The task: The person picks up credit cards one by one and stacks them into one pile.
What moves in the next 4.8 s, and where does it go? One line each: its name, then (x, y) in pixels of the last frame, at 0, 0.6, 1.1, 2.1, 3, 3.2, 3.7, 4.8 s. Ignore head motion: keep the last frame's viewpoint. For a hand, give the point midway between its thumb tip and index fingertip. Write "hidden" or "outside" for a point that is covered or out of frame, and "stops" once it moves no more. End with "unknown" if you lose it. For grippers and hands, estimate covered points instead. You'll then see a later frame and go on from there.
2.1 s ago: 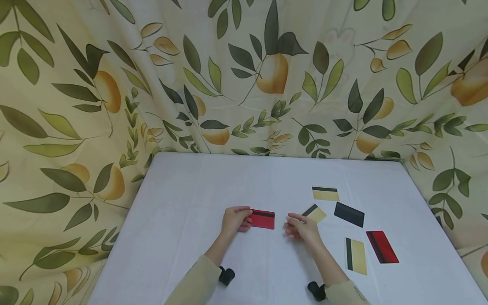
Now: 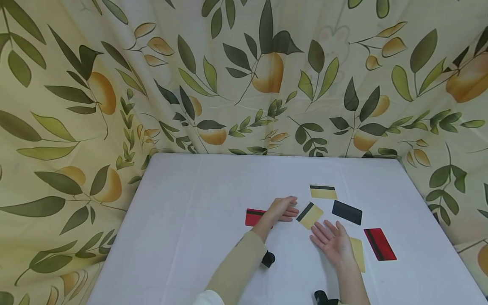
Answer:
gold card with black stripe: (310, 215) (309, 215) (308, 216) (304, 214) (297, 217) (293, 219) (287, 224) (278, 213)
left hand: (306, 201) (306, 202) (306, 201) (303, 212) (294, 211) (290, 212) (285, 216) (274, 213)
right hand: (340, 219) (339, 218) (339, 218) (328, 218) (318, 211) (315, 215) (309, 222) (299, 215)

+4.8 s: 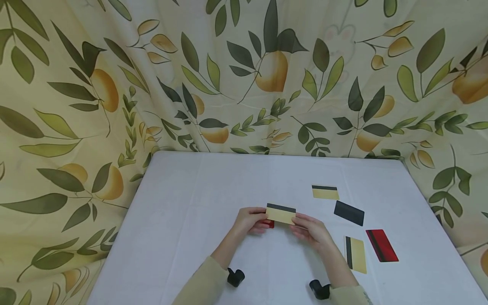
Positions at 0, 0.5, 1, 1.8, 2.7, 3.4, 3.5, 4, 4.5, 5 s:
gold card with black stripe: (281, 213) (270, 216) (263, 217) stops
left hand: (276, 213) (266, 215) (260, 216) stops
right hand: (301, 215) (292, 217) (285, 219) stops

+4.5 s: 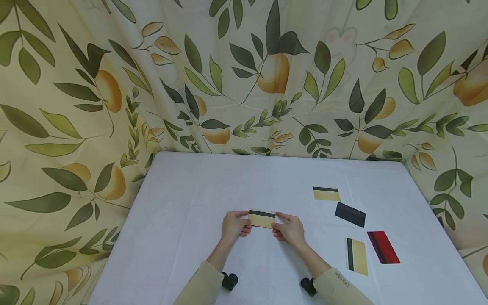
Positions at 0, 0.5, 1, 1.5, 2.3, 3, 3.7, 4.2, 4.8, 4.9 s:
left hand: (258, 217) (257, 216) (263, 216) (289, 223) (328, 239) (342, 240) (349, 240) (347, 240) stops
right hand: (282, 218) (283, 217) (301, 219) (327, 223) (369, 240) (390, 250) (386, 251) stops

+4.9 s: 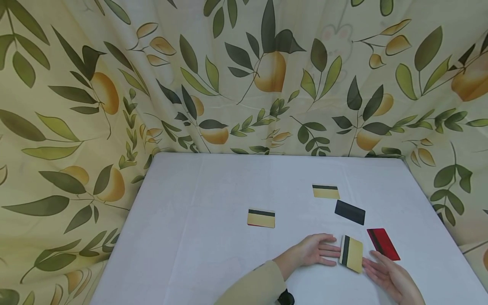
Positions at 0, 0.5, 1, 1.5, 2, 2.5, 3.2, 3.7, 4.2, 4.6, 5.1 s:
gold card with black stripe: (352, 254) (348, 256) (342, 254) (337, 249) (326, 243) (316, 228) (306, 219) (298, 216) (285, 220) (280, 222) (274, 220)
left hand: (343, 238) (346, 244) (343, 245) (336, 244) (325, 238) (312, 225) (302, 221) (294, 215) (282, 215) (276, 217) (270, 213)
right hand: (384, 249) (378, 251) (369, 250) (352, 248) (342, 244) (331, 229) (322, 222) (322, 216) (311, 219) (303, 222) (297, 221)

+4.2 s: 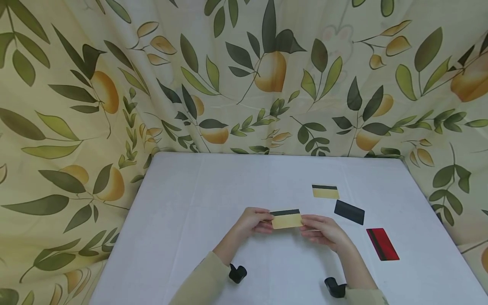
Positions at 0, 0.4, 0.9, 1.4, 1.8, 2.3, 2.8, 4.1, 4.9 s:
gold card with black stripe: (286, 219) (280, 222) (275, 219) (269, 219) (263, 219) stops
left hand: (282, 215) (276, 217) (270, 213) (264, 216) (259, 216) stops
right hand: (311, 218) (302, 222) (297, 220) (290, 222) (284, 221) stops

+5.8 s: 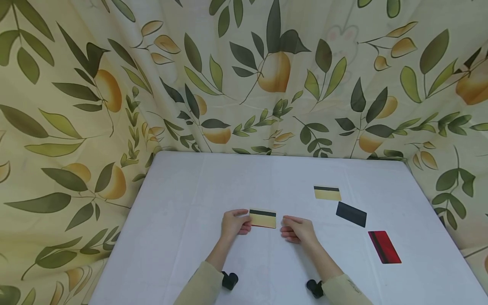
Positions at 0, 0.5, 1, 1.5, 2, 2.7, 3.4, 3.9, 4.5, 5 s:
gold card with black stripe: (327, 193) (327, 193) (327, 193) (327, 193) (327, 193) (327, 193) (326, 194) (323, 195) (318, 196) (314, 199)
left hand: (259, 214) (276, 202) (295, 196) (304, 190) (311, 188) (318, 189) (319, 191) (315, 192) (309, 192) (305, 192)
right hand: (293, 218) (315, 210) (334, 202) (349, 190) (354, 187) (354, 187) (352, 188) (351, 188) (347, 186) (347, 190)

